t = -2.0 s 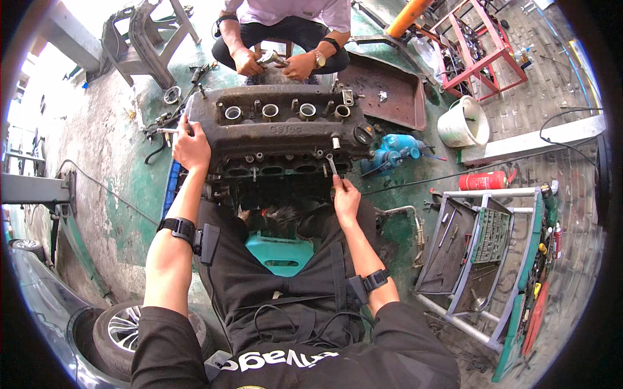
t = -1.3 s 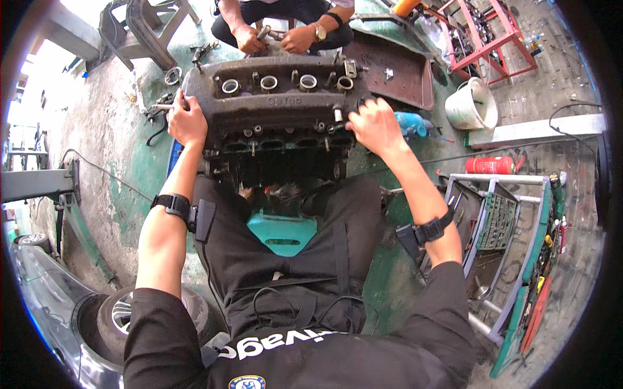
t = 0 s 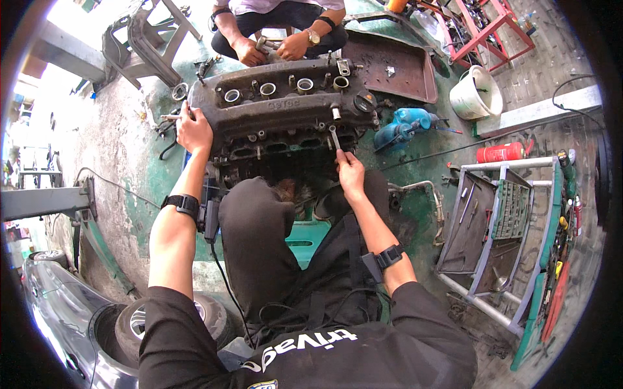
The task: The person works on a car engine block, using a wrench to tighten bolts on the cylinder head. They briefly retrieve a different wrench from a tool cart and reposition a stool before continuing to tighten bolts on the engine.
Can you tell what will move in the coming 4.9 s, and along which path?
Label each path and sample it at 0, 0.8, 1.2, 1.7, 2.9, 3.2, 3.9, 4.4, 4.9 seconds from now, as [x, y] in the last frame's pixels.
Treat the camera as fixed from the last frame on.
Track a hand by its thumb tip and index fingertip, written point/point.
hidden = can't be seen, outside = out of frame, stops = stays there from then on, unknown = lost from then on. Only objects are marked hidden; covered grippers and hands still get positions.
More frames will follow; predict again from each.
silver ring wrench: [336, 140] [331, 129] [340, 141] [346, 140] [342, 142] [344, 140] [351, 135] stops
white cigarette: [170, 117] [168, 120] [169, 121] [174, 119] [170, 120] [169, 120] [120, 341] [118, 335] [72, 299]
left hand: [195, 108]/[185, 101] [193, 109]/[184, 103] [194, 109]/[185, 104] [196, 109]/[186, 104] [195, 109]/[186, 104] [196, 107]/[186, 102] outside outside unknown
right hand: [338, 150]/[336, 162] [348, 130]/[354, 133] [346, 150]/[350, 163] [349, 148]/[353, 157] [346, 152]/[345, 162] [348, 146]/[354, 152] [359, 137]/[368, 141] [359, 138]/[368, 142] [358, 133]/[370, 132]

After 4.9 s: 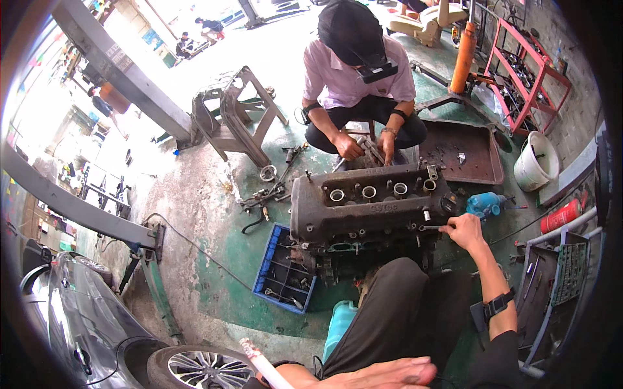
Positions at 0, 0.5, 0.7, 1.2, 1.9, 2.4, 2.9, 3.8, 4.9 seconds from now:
silver ring wrench: [432, 228] [426, 235] [424, 238] [419, 246] [415, 241] [422, 238] [435, 226] [424, 237] [431, 224]
white cigarette: [265, 365] outside [267, 280] [267, 218] [263, 217] [270, 217] [277, 212] [266, 213] [267, 210]
right hand: [441, 229]/[450, 227] [436, 215]/[439, 214] [438, 216]/[440, 218] [425, 256]/[425, 259] [420, 252]/[419, 254] [426, 249]/[426, 250] [443, 234]/[446, 235] [428, 244]/[428, 248] [442, 224]/[450, 225]

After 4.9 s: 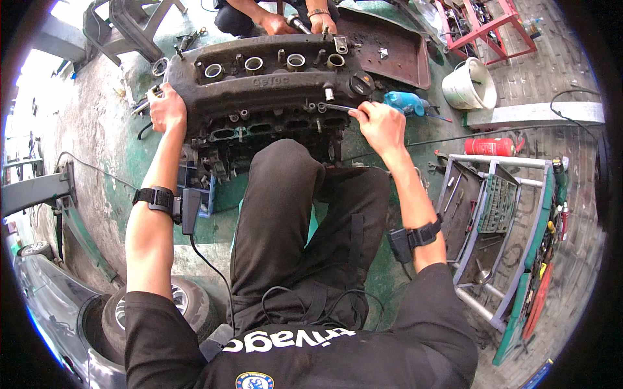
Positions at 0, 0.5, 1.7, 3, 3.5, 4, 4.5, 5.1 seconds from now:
silver ring wrench: [338, 108] [328, 124] [329, 129] [342, 112] [331, 125] [330, 125] [339, 118] [346, 109]
right hand: [352, 110]/[363, 113] [330, 137]/[326, 146] [334, 141]/[334, 151] [354, 121]/[364, 126] [333, 139]/[331, 151] [331, 139]/[330, 146] [349, 124]/[355, 128] [360, 109]/[368, 105]

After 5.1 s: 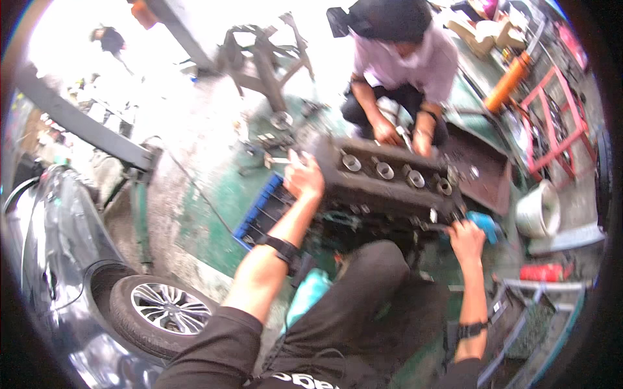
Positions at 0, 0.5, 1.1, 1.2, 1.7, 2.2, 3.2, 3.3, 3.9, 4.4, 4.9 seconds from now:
silver ring wrench: [438, 228] [438, 229] [414, 239] [414, 240] [422, 239] [435, 230] [417, 239] [417, 242] [427, 238] [439, 229] [428, 240]
right hand: [449, 230]/[456, 228] [446, 235]/[454, 241] [412, 252]/[406, 257] [411, 252]/[406, 256] [424, 250]/[422, 254] [449, 236]/[454, 238] [412, 252]/[408, 255] [412, 253]/[407, 256] [431, 249]/[432, 251] [451, 234]/[458, 237] [427, 254]/[423, 258]

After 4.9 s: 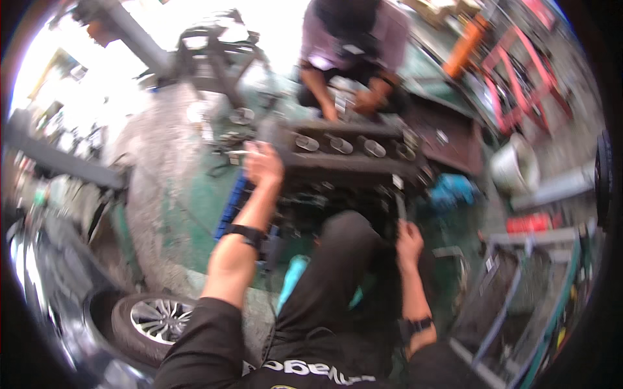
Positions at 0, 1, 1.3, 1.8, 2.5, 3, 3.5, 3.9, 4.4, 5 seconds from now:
silver ring wrench: [401, 208] [403, 203] [406, 198] [399, 209] [415, 204] [389, 210] [390, 208] [389, 208] [403, 197] [413, 201]
right hand: [403, 223]/[400, 227] [414, 211]/[418, 213] [421, 199]/[429, 203] [401, 221]/[400, 230] [424, 213]/[428, 216] [390, 224]/[384, 233] [388, 222]/[384, 230] [388, 221]/[384, 229] [415, 202]/[422, 203] [413, 216]/[407, 225]

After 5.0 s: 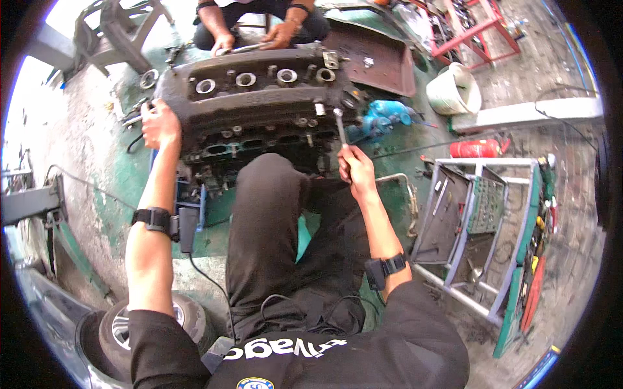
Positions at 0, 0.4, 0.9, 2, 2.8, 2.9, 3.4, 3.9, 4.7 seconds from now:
silver ring wrench: [342, 129] [321, 140] [316, 140] [330, 128] [320, 123] [316, 123] [321, 139] [316, 137] [321, 138]
right hand: [344, 146]/[340, 156] [324, 155]/[320, 163] [318, 156]/[313, 165] [345, 131]/[353, 134] [332, 122]/[341, 121] [336, 127]/[345, 128] [326, 152]/[325, 158] [321, 152]/[319, 159] [327, 150]/[329, 159]

